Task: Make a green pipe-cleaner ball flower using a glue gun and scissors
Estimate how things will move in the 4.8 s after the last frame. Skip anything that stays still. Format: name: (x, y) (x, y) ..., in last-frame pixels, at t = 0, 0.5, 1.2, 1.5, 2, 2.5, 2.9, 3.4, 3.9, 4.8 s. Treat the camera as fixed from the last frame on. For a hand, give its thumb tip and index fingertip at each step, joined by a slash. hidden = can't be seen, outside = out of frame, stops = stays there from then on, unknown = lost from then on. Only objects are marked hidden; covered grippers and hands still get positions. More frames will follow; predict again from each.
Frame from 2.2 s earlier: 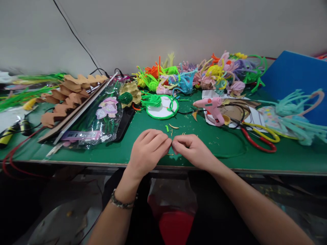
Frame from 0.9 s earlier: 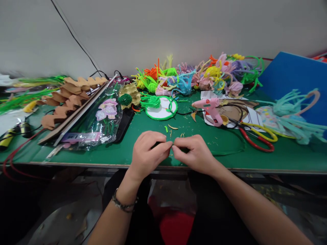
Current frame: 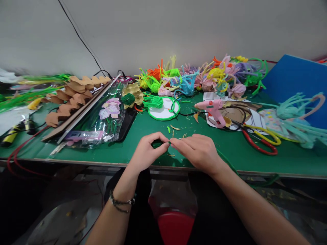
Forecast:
dark green pipe-cleaner ball with trailing stem: (157, 144) (160, 146) (154, 141) (157, 142) (155, 139) (166, 139) (162, 134) (162, 136) (166, 139) (166, 135)
pink hot glue gun: (213, 109) (213, 109) (213, 109) (213, 109) (213, 109) (213, 109) (213, 109) (213, 109) (213, 109) (226, 98)
left hand: (167, 143)/(168, 146) (170, 141)/(170, 143) (162, 139)/(162, 141) (164, 138)/(164, 141) (165, 138)/(165, 139) (175, 143)/(174, 132) (170, 141)/(167, 124) (170, 135)/(168, 129) (176, 141)/(174, 134) (173, 138)/(170, 128)
right hand: (175, 143)/(172, 144) (173, 139)/(173, 143) (177, 140)/(175, 140) (178, 136)/(179, 144) (179, 132)/(177, 142) (188, 128)/(186, 137) (184, 136)/(184, 141) (180, 135)/(178, 136) (205, 118)/(204, 122) (224, 110)/(223, 104)

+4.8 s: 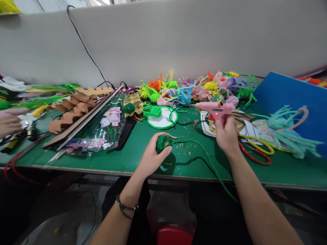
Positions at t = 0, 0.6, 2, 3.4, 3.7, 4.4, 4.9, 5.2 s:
dark green pipe-cleaner ball with trailing stem: (163, 144) (162, 141) (162, 142) (162, 142) (166, 143) (172, 148) (174, 151) (173, 147)
pink hot glue gun: (219, 110) (209, 128) (208, 131) (206, 124) (204, 126) stops
left hand: (170, 146)/(167, 136) (167, 146)/(165, 133) (171, 146)/(168, 137) (169, 146)/(167, 135) (172, 149)/(170, 134) (179, 158)/(179, 139) (181, 161)/(183, 142) (173, 148)/(179, 135)
right hand: (217, 120)/(216, 115) (198, 136)/(207, 135) (200, 134)/(205, 135) (205, 129)/(217, 116) (188, 145)/(187, 132) (183, 146)/(185, 147) (182, 147)/(185, 147) (185, 145)/(184, 146)

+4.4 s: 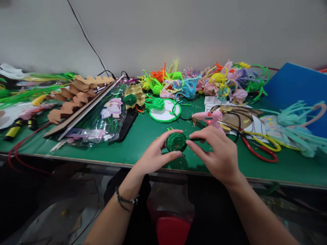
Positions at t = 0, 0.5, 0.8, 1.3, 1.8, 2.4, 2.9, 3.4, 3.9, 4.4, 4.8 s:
dark green pipe-cleaner ball with trailing stem: (176, 142) (178, 145) (177, 140) (180, 140) (180, 143) (178, 139) (188, 135) (181, 144) (178, 151) (177, 150) (175, 150)
left hand: (183, 152)/(183, 133) (185, 156)/(187, 136) (177, 142)/(183, 129) (174, 139)/(182, 137) (172, 129)/(182, 136) (172, 135)/(177, 139) (167, 131)/(169, 124) (177, 149)/(186, 129) (190, 163)/(188, 137) (185, 160)/(186, 140) (184, 163)/(178, 140)
right hand: (188, 140)/(190, 141) (187, 141)/(190, 141) (190, 139)/(189, 140) (187, 146)/(188, 134) (174, 156)/(175, 132) (175, 149)/(177, 129) (185, 143)/(188, 128) (175, 150)/(174, 135) (193, 137)/(192, 137) (191, 148)/(189, 153) (188, 152)/(187, 148)

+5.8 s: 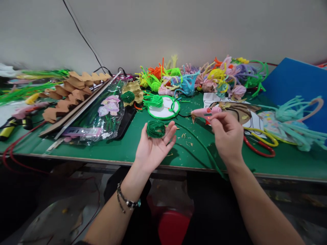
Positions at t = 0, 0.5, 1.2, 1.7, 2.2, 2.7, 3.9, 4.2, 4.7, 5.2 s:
dark green pipe-cleaner ball with trailing stem: (156, 129) (160, 129) (174, 139) (172, 139) (172, 140) (171, 140) (167, 137) (162, 135) (166, 136) (171, 137)
pink hot glue gun: (210, 114) (212, 115) (231, 127) (230, 128) (229, 127) (228, 126) (228, 126) (239, 106) (219, 114) (220, 114)
left hand: (149, 122)/(165, 125) (152, 120)/(167, 124) (187, 149)/(174, 130) (185, 148)/(172, 133) (186, 149)/(173, 135) (185, 150)/(172, 136) (182, 148)/(166, 131) (178, 144)/(159, 126) (180, 145)/(164, 127) (182, 146)/(172, 129)
right hand: (213, 120)/(211, 123) (210, 125)/(210, 121) (209, 132)/(224, 138) (208, 135)/(221, 141) (211, 134)/(227, 145) (214, 132)/(228, 143) (214, 132)/(229, 141) (223, 116)/(227, 117) (214, 123)/(218, 124) (242, 123)/(246, 110)

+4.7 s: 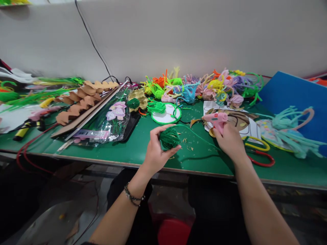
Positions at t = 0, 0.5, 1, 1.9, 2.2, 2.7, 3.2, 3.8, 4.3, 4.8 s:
dark green pipe-cleaner ball with trailing stem: (169, 139) (173, 140) (177, 145) (173, 142) (169, 140) (169, 135) (176, 138) (183, 130) (177, 140) (173, 140)
left hand: (181, 148)/(168, 131) (183, 148)/(174, 133) (183, 153)/(180, 140) (185, 154)/(172, 140) (180, 148)/(165, 136) (164, 131)/(175, 127) (169, 130)/(183, 133) (182, 147)/(172, 129) (179, 145)/(178, 125) (181, 144)/(178, 130)
right hand: (214, 129)/(217, 130) (236, 129)/(238, 118) (191, 141)/(187, 142) (188, 147)/(182, 149) (186, 151)/(179, 152) (168, 150)/(172, 141) (175, 146)/(176, 138) (185, 136)/(185, 128) (176, 146)/(176, 134) (183, 142)/(179, 142)

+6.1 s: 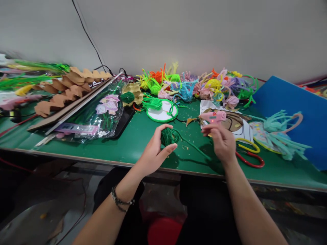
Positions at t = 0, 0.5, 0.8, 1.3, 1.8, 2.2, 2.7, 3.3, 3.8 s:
dark green pipe-cleaner ball with trailing stem: (169, 137) (168, 136) (169, 136) (167, 135) (168, 136) (166, 135) (165, 134) (157, 130) (164, 134)
pink hot glue gun: (215, 118) (218, 116) (245, 112) (224, 131) (216, 132) (217, 132) (214, 132) (235, 120) (218, 122)
left hand: (176, 143)/(171, 128) (176, 143)/(170, 127) (177, 143)/(171, 126) (176, 143)/(169, 123) (179, 145)/(171, 126) (177, 143)/(169, 125) (176, 142)/(168, 125) (165, 132)/(160, 122) (171, 138)/(166, 126)
right hand: (210, 129)/(203, 132) (215, 127)/(218, 124) (237, 121)/(237, 122) (203, 136)/(216, 142) (205, 138)/(215, 144) (207, 138)/(216, 144) (208, 139)/(212, 140) (219, 127)/(227, 128) (212, 131)/(217, 125)

